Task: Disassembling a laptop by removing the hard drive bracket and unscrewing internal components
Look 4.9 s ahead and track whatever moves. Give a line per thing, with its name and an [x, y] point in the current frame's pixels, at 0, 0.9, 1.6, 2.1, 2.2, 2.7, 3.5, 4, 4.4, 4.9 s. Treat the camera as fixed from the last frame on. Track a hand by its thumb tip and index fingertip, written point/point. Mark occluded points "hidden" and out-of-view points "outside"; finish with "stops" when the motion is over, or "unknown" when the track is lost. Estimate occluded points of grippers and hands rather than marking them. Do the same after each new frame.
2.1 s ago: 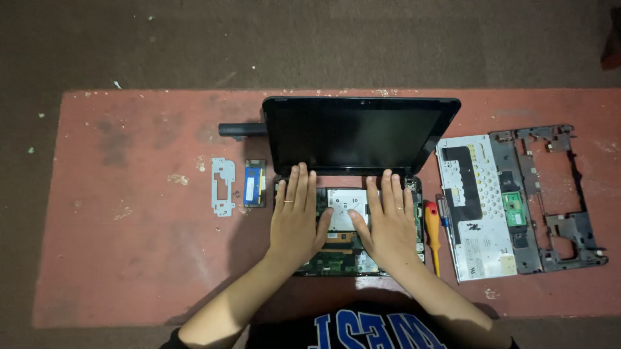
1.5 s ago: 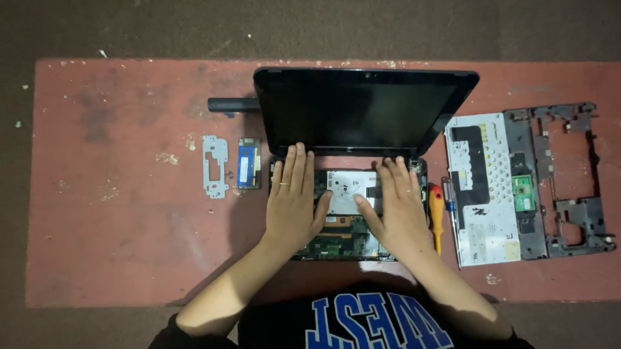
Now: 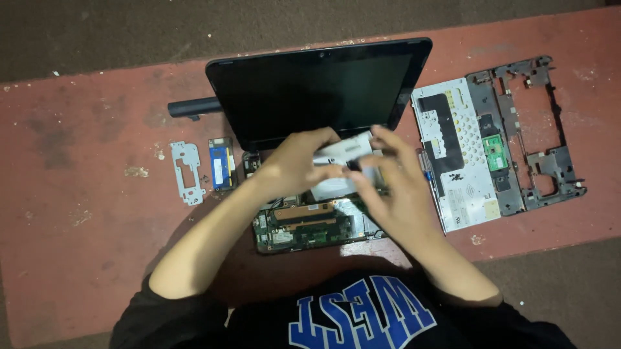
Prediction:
hard drive in silver metal bracket: [342, 155] [325, 133] [283, 154] [282, 154] [282, 152] [279, 151] [276, 152] [275, 153] [280, 153] [273, 151]
yellow screwdriver with red cap: [415, 188] [415, 188] [403, 151] [406, 161] [406, 160] [404, 161] [403, 163] [396, 161] [394, 160] [390, 162]
left hand: [350, 175]/[341, 152] [307, 143]/[324, 123] [291, 188]/[270, 132] [290, 184]/[269, 132] [290, 183]/[271, 135] [286, 183]/[269, 135] [285, 179]/[259, 124] [281, 176]/[256, 122] [285, 179]/[268, 133] [281, 176]/[259, 129]
right hand: [353, 172]/[360, 166] [407, 199]/[422, 155] [409, 148]/[447, 120] [404, 156]/[449, 137] [405, 154]/[450, 136] [404, 154]/[447, 137] [404, 154]/[445, 138] [461, 152]/[425, 134] [417, 151]/[417, 128] [417, 164]/[417, 126]

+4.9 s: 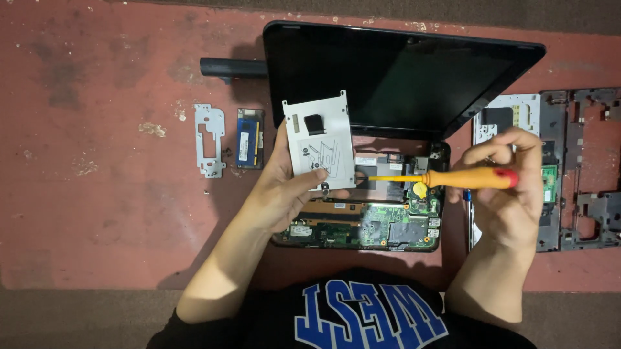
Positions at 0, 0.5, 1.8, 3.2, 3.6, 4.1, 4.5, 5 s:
hard drive in silver metal bracket: [319, 142] [321, 144] [314, 142] [318, 142] [319, 151] [336, 176] [329, 179] [329, 179]
yellow screwdriver with red cap: [441, 178] [439, 169] [436, 167] [438, 168] [461, 163] [468, 166] [426, 171] [395, 171]
tiny silver screw: hidden hidden hidden hidden [377, 164] [380, 165] [349, 182] [264, 189]
left hand: [325, 175]/[306, 113] [328, 175]/[309, 116] [323, 173]/[307, 117] [327, 175]/[310, 116] [326, 182]/[317, 123] [330, 172]/[324, 142] [345, 196]/[344, 183] [192, 204]/[194, 199]
right hand: [482, 192]/[498, 151] [473, 168]/[475, 147] [463, 175]/[470, 150] [460, 176]/[497, 152] [484, 169]/[529, 143] [493, 173]/[542, 141] [452, 174]/[489, 145] [419, 176]/[439, 142]

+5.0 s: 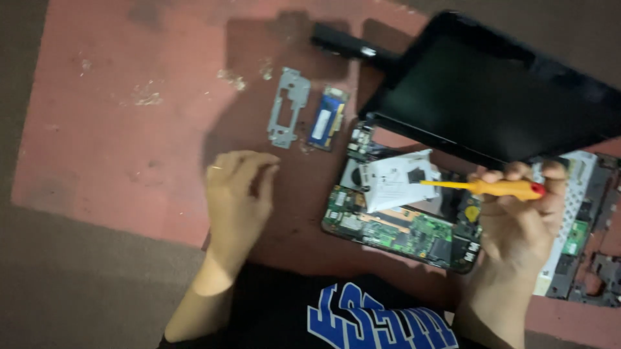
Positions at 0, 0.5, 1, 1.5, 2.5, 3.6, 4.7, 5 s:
hard drive in silver metal bracket: [398, 181] [398, 181] [398, 181] [398, 181] [463, 200] [441, 180] [406, 163] [411, 162]
yellow screwdriver with red cap: [480, 187] [485, 175] [509, 193] [549, 220] [580, 245] [479, 268] [547, 214] [537, 213]
tiny silver screw: [344, 171] [267, 159] stops
left hand: [271, 166]/[277, 161] [258, 158]/[261, 155] [261, 157]/[265, 150] [396, 204]/[375, 150] [466, 205]/[485, 197] [461, 225]/[455, 175] [446, 196]/[443, 161] [453, 195]/[452, 173]
right hand: [502, 198]/[544, 172] [511, 187]/[551, 156] [537, 204]/[578, 180] [582, 230]/outside [613, 260]/outside [483, 215]/[465, 206] [584, 225]/[620, 220] [571, 223]/[598, 211]

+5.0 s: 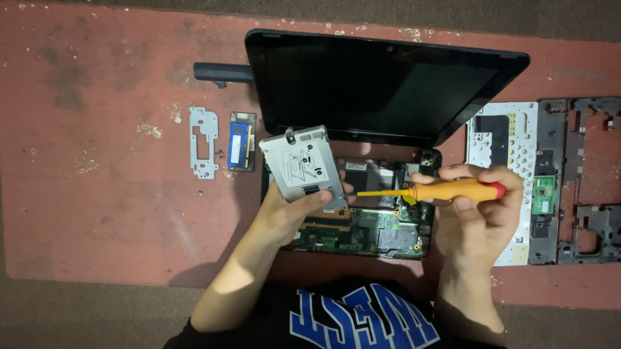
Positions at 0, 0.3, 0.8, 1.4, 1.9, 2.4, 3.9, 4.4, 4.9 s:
yellow screwdriver with red cap: [427, 192] [421, 192] [413, 189] [407, 187] [412, 188] [409, 188] [410, 180] stops
left hand: [330, 196]/[338, 171] [331, 193]/[336, 167] [324, 194]/[330, 167] [320, 191]/[324, 160] [323, 192]/[328, 166] stops
right hand: [460, 195]/[480, 178] [481, 191]/[450, 180] [445, 199]/[442, 182] [453, 170]/[425, 173] [438, 195]/[449, 173] [478, 169]/[437, 173] [465, 162]/[447, 158] [448, 170]/[455, 154] [450, 186]/[461, 171]

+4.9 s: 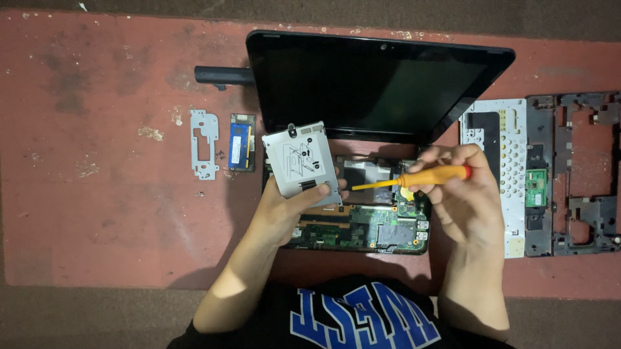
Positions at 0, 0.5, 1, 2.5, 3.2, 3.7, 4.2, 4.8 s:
hard drive in silver metal bracket: [302, 166] [300, 166] [307, 170] [315, 175] [321, 191] [336, 206] [327, 203] [327, 203]
yellow screwdriver with red cap: [410, 179] [410, 178] [416, 178] [443, 205] stops
tiny silver screw: hidden hidden hidden hidden hidden [447, 191] [371, 225] [275, 216]
left hand: [331, 188]/[332, 164] [332, 190]/[332, 165] [338, 199]/[338, 171] [343, 203]/[346, 175] [343, 213]/[344, 194] [330, 195]/[332, 173] [333, 233]/[328, 209] [199, 216]/[207, 213]
right hand: [447, 180]/[457, 166] [431, 185]/[462, 152] [433, 182]/[468, 147] [438, 200]/[449, 189] [362, 213]/[360, 216] [450, 193]/[449, 193] [374, 220]/[376, 219] [269, 227]/[257, 219]

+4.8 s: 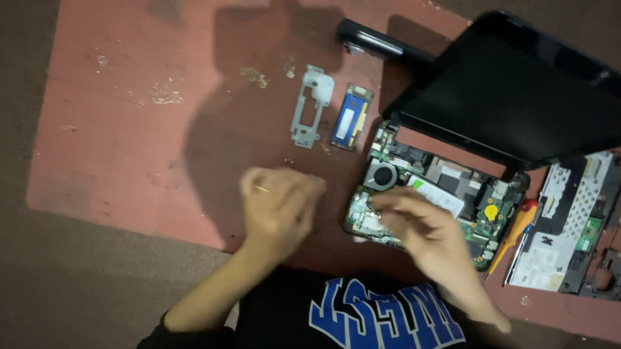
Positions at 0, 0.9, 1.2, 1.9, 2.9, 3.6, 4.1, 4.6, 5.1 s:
hard drive in silver metal bracket: [427, 201] [421, 210] [429, 214] [296, 219] [247, 193] [255, 193] stops
tiny silver screw: [373, 205] [284, 161] [284, 161] [284, 161] [284, 161] [284, 161] hidden hidden hidden
left hand: [310, 187]/[323, 187] [272, 160]/[290, 151] [425, 246]/[400, 186] [273, 223]/[274, 217] [252, 212]/[224, 153] [215, 210]/[237, 156] [295, 180]/[287, 154] [282, 171]/[282, 172] [284, 163]/[280, 164]
right hand: [387, 218]/[372, 206] [418, 245]/[440, 185] [424, 256]/[459, 188] [429, 226]/[419, 198] [302, 219]/[333, 253] [302, 228]/[289, 207] [321, 232]/[310, 214] [353, 226]/[347, 213] [362, 227]/[356, 210]

